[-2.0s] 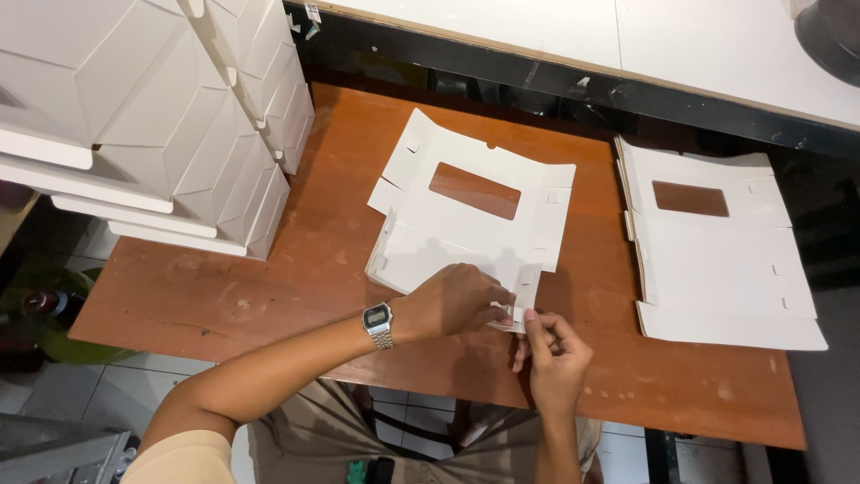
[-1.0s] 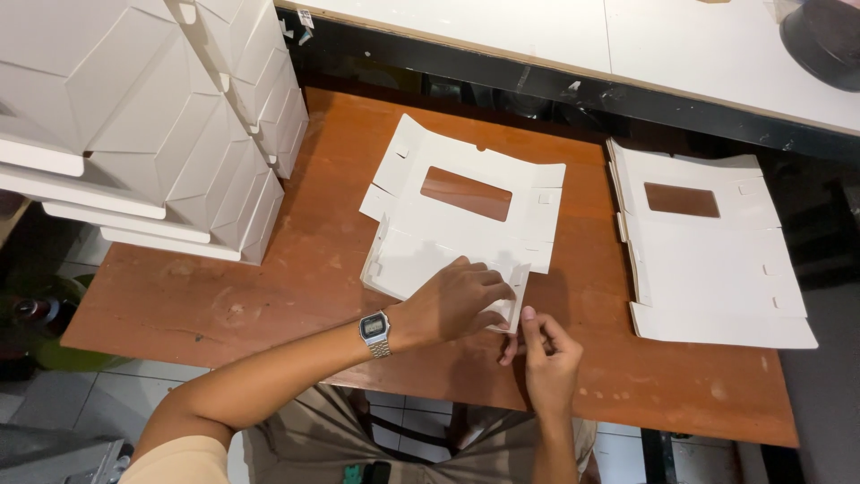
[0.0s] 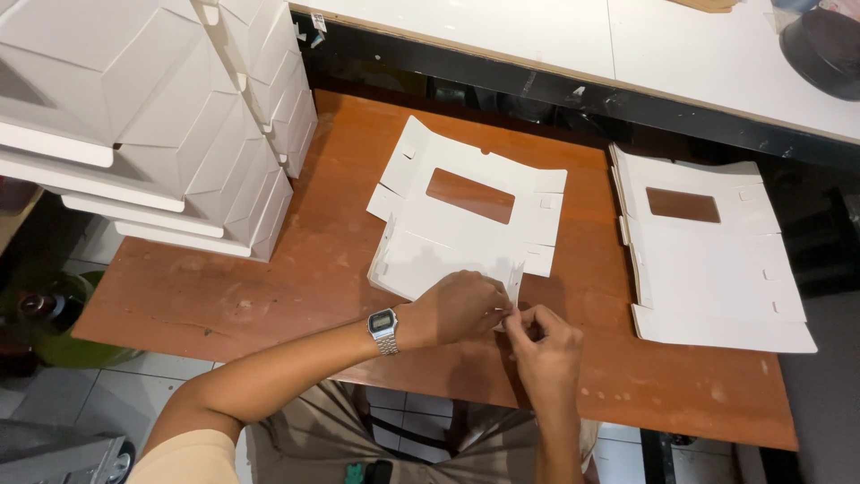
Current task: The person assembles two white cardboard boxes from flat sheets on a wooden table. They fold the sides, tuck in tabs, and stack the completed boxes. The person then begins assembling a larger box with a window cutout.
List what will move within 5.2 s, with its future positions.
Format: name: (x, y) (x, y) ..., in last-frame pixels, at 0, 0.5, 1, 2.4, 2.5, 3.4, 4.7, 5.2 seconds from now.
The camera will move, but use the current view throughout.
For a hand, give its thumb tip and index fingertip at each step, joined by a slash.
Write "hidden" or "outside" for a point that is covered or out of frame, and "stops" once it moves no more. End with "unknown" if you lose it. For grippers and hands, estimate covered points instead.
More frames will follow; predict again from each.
white cardboard box with window cutout: (462, 231) (465, 249) (472, 291) (482, 258) (481, 259) (489, 251) (510, 204) (471, 216)
left hand: (506, 313)/(498, 324) (359, 228)/(388, 220) (471, 230)/(472, 192) (434, 227)/(432, 186) (436, 232)/(436, 193) (445, 225)/(438, 192) (436, 170)/(416, 146) (521, 262)/(520, 244)
right hand: (512, 314)/(519, 344) (548, 308)/(545, 312) (541, 196)/(535, 187) (545, 268)/(541, 246) (546, 276)/(541, 243) (551, 263)/(556, 213) (567, 221)/(614, 169) (517, 252)/(550, 229)

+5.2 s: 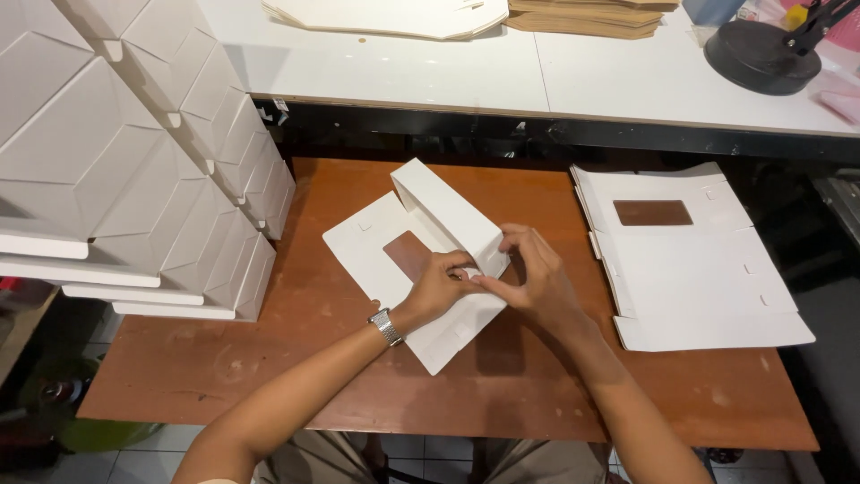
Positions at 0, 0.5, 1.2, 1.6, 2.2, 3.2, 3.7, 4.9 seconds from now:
white cardboard box with window cutout: (433, 250) (436, 250) (431, 255) (430, 253) (429, 254) (428, 254) (427, 255) (441, 279)
right hand: (477, 278)/(503, 253) (493, 287)/(515, 276) (501, 281)/(499, 275) (502, 272)/(508, 273) (500, 279)/(504, 280) (494, 289)/(498, 284) (490, 288)/(489, 281) (504, 279)/(512, 285)

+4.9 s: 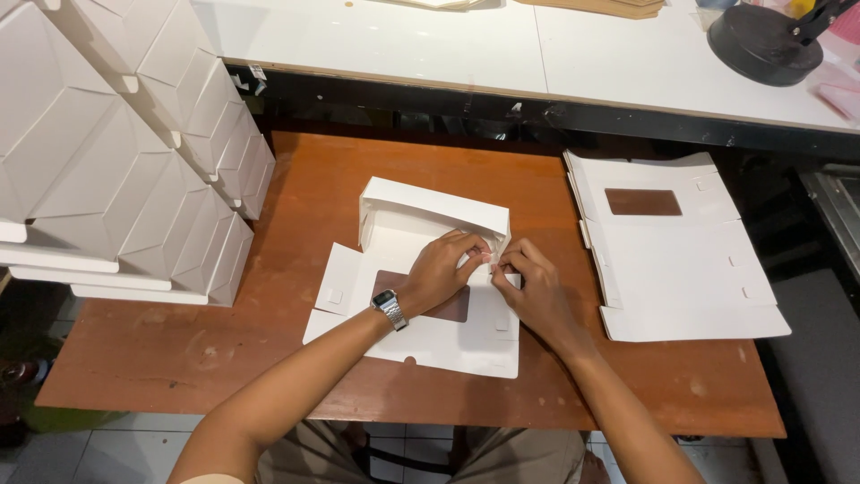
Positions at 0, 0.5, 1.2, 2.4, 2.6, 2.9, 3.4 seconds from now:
white cardboard box with window cutout: (427, 266) (424, 267) (423, 267) (474, 289) (475, 289) (472, 289) (472, 271)
left hand: (483, 261)/(484, 259) (485, 259)/(484, 257) (488, 266)/(492, 259) (479, 371)/(459, 358) (479, 367)/(448, 367) (472, 364)/(466, 362) (437, 334)/(443, 352)
right hand: (492, 268)/(500, 274) (493, 268)/(498, 268) (492, 273)/(492, 272) (554, 231)/(548, 219) (550, 231)/(538, 242) (550, 230)/(538, 242) (568, 244)/(551, 229)

